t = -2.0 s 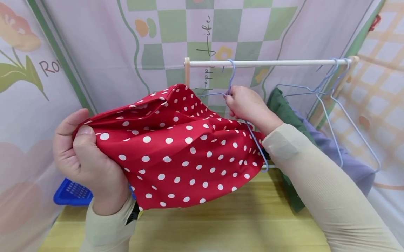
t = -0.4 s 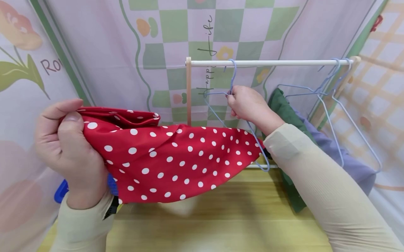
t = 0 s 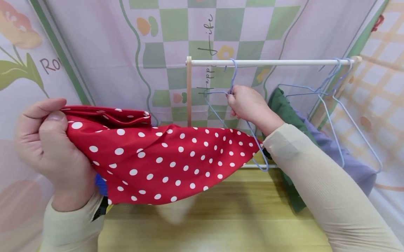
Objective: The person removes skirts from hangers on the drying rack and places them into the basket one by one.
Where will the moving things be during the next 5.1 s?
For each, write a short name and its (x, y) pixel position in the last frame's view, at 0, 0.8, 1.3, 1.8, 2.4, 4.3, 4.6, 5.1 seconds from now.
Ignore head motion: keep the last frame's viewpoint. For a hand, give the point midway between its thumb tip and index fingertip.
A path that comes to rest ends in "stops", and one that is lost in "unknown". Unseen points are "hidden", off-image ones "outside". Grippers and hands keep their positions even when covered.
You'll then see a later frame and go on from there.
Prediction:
red polka-dot skirt: (158, 157) (145, 165) (144, 182) (152, 183) (143, 184) (132, 189) (142, 181) (142, 182)
left hand: (69, 107) (51, 107) (92, 104) (123, 102) (145, 103) (143, 135) (139, 136) unknown

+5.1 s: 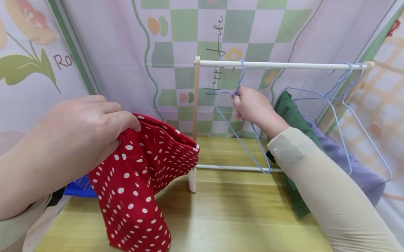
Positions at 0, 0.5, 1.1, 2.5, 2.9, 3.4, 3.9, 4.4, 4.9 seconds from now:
red polka-dot skirt: (147, 179) (146, 179) (164, 183) (169, 190) (165, 201) (164, 189) (155, 193) (150, 193) (167, 186)

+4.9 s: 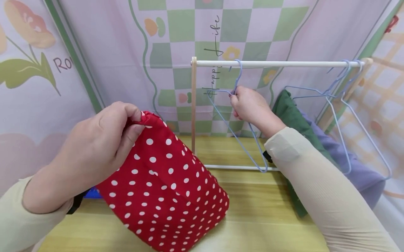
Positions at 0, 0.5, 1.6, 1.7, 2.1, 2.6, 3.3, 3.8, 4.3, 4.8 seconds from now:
red polka-dot skirt: (163, 185) (146, 193) (154, 172) (148, 176) (138, 183) (129, 190) (142, 150) (139, 136) (148, 121) (145, 116)
left hand: (149, 126) (158, 139) (152, 123) (154, 122) (157, 125) (150, 142) (137, 100) (127, 77) (124, 60) (116, 52)

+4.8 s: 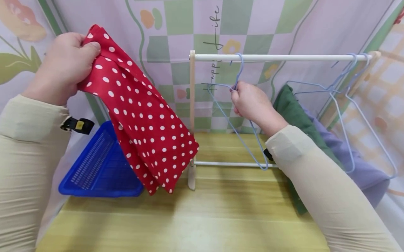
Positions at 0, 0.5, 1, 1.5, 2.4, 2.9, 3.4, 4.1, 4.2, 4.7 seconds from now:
red polka-dot skirt: (142, 113) (144, 109) (143, 125) (125, 136) (116, 140) (117, 146) (114, 146) (102, 141) (101, 139) (107, 146)
left hand: (109, 45) (111, 44) (109, 78) (86, 100) (66, 111) (70, 123) (66, 119) (49, 109) (48, 107) (55, 124)

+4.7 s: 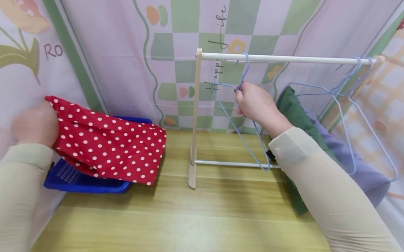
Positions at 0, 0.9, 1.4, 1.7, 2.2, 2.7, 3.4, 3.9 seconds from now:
red polka-dot skirt: (109, 143) (111, 145) (99, 137) (98, 136) (94, 151) (101, 152) (121, 156) (118, 146)
left hand: (56, 119) (63, 111) (45, 89) (43, 90) (67, 105) (85, 116) (131, 139) (141, 155)

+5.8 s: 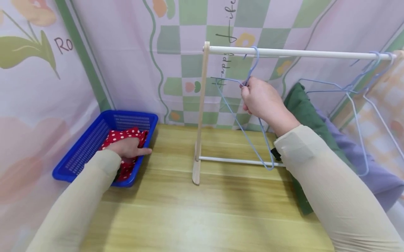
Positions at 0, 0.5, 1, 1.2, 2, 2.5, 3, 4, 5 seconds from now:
light blue wire hanger: (246, 112) (247, 112) (247, 113) (246, 113) (244, 113) (244, 113) (243, 113) (244, 113) (236, 114)
blue plastic basket: (106, 149) (115, 151) (122, 151) stops
left hand: (153, 153) (160, 158) (168, 157) (169, 156) (170, 157) (173, 138) (186, 107) (215, 92) (217, 99)

